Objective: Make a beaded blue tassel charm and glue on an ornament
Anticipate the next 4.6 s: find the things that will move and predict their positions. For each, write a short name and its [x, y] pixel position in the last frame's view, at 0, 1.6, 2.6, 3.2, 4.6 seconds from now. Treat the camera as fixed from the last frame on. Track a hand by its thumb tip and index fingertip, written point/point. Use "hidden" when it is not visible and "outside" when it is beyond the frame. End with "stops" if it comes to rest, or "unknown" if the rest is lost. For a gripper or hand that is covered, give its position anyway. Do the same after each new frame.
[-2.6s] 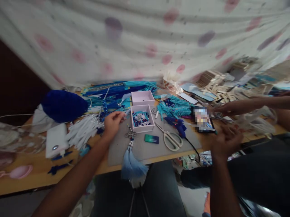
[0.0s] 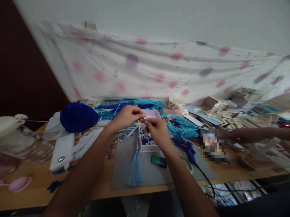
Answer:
left hand: [146, 116]/[145, 119] [149, 118]/[147, 118] [148, 118]/[145, 119] [137, 124]/[135, 125] [136, 134]/[134, 134]
right hand: [144, 121]/[140, 123] [145, 123]/[142, 124] [225, 165]/[227, 159] [233, 162]/[232, 156] [231, 165]/[229, 158]

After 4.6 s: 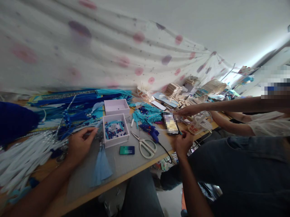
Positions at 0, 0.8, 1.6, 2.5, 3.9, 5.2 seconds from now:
beaded light blue multi-tassel charm: [101, 162] [102, 161] [101, 162] [103, 161] [88, 178] [135, 122]
left hand: [98, 130]/[97, 130] [97, 130]/[97, 129] [97, 130]/[97, 130] [89, 123]/[90, 122] [105, 124]/[109, 123] [142, 112]/[143, 111]
right hand: [182, 136]/[181, 131] [181, 135]/[180, 131] [181, 136]/[181, 131] [197, 145]/[199, 140] [104, 92]/[107, 98] [144, 94]/[145, 95]

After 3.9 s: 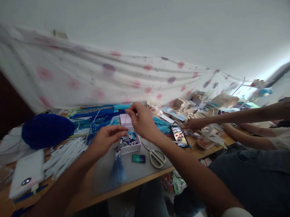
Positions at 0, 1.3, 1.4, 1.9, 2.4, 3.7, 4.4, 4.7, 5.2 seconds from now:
beaded light blue multi-tassel charm: [118, 165] [145, 133] [145, 134] [144, 133] stops
single light blue tassel with beaded cord: hidden hidden hidden hidden hidden hidden hidden [112, 116] [100, 144]
left hand: [127, 131]/[128, 131] [151, 125]/[152, 124] [149, 124]/[151, 123] [142, 119]/[143, 118] [89, 114]/[90, 113] [84, 119]/[85, 113] [82, 124]/[84, 117] [83, 126]/[84, 119] [90, 115]/[90, 110]
right hand: [127, 110]/[130, 114] [153, 109]/[154, 109] [153, 114]/[154, 114] [158, 122]/[158, 124] [164, 108]/[166, 110] [112, 123]/[109, 122] [100, 119]/[99, 120] [102, 102]/[104, 104] [104, 98]/[103, 101]

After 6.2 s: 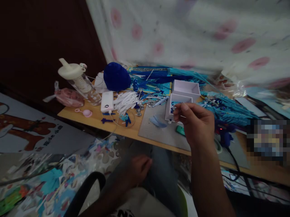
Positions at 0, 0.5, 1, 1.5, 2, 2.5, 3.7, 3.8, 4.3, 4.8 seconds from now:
single light blue tassel with beaded cord: [159, 123] [165, 127] [167, 132] [170, 132] [172, 131] [174, 132] [172, 127] [173, 126] [177, 132] [180, 135]
small pale bead: hidden hidden hidden hidden hidden hidden hidden [189, 104] [174, 119] [174, 124]
left hand: [152, 160]/[154, 164] [170, 119]/[171, 110] [167, 124]/[166, 129] [177, 123]/[170, 131] [173, 109]/[174, 122] [183, 118]/[176, 129] [186, 103]/[185, 105] [190, 104]/[189, 104] [177, 119]/[172, 119] [174, 125]/[171, 123]
right hand: [181, 104]/[177, 107] [175, 114]/[170, 115] [182, 121]/[177, 123] [171, 128]/[170, 115] [178, 119]/[175, 118] [182, 122]/[180, 120] [199, 120]/[197, 119] [201, 119]/[198, 118] [188, 123]/[187, 123] [184, 126]/[183, 125]

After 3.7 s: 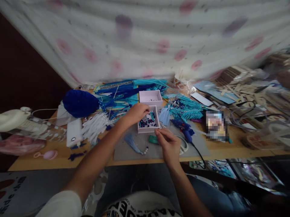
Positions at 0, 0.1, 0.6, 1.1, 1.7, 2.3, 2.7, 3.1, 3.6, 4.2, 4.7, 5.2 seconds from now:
single light blue tassel with beaded cord: [135, 146] [134, 147] [132, 157] [134, 159] [134, 158] [134, 152] [135, 151] [137, 152] [138, 151] [137, 151] stops
small pale bead: hidden [147, 118] [131, 141] [134, 145] [133, 145] [135, 141] [135, 142] [136, 144] [136, 143] [135, 142] [134, 142] hidden
left hand: [148, 114]/[149, 116] [147, 118]/[147, 118] [131, 143]/[131, 140] [133, 148]/[133, 143] [131, 146]/[132, 144] [135, 143]/[133, 140] [137, 143]/[135, 141] [137, 145]/[136, 144] [137, 144]/[136, 144] [135, 143]/[134, 141] [135, 144]/[134, 141] [135, 142]/[134, 146]
right hand: [156, 132]/[154, 132] [155, 132]/[154, 131] [140, 145]/[140, 144] [137, 149]/[135, 149] [135, 149]/[133, 149] [135, 143]/[134, 143] [135, 144]/[135, 144] [136, 145]/[134, 147] [138, 145]/[135, 146] [137, 144]/[135, 140] [137, 143]/[134, 144] [137, 145]/[135, 139]

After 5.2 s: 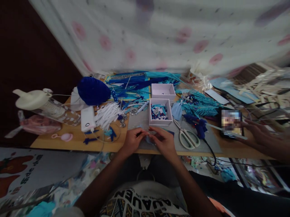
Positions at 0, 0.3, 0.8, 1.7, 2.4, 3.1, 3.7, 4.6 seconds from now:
left hand: [148, 132]/[147, 137] [152, 130]/[149, 137] [155, 124]/[152, 130] [159, 107]/[159, 107] [162, 104]/[162, 105] [139, 119]/[139, 124] [140, 119]/[140, 124] [140, 119]/[142, 126]
right hand: [150, 135]/[148, 129] [148, 137]/[147, 128] [156, 128]/[153, 126] [156, 129]/[153, 129] [157, 129]/[154, 129] [149, 127]/[147, 127] [144, 125]/[141, 125] [147, 126]/[143, 126]

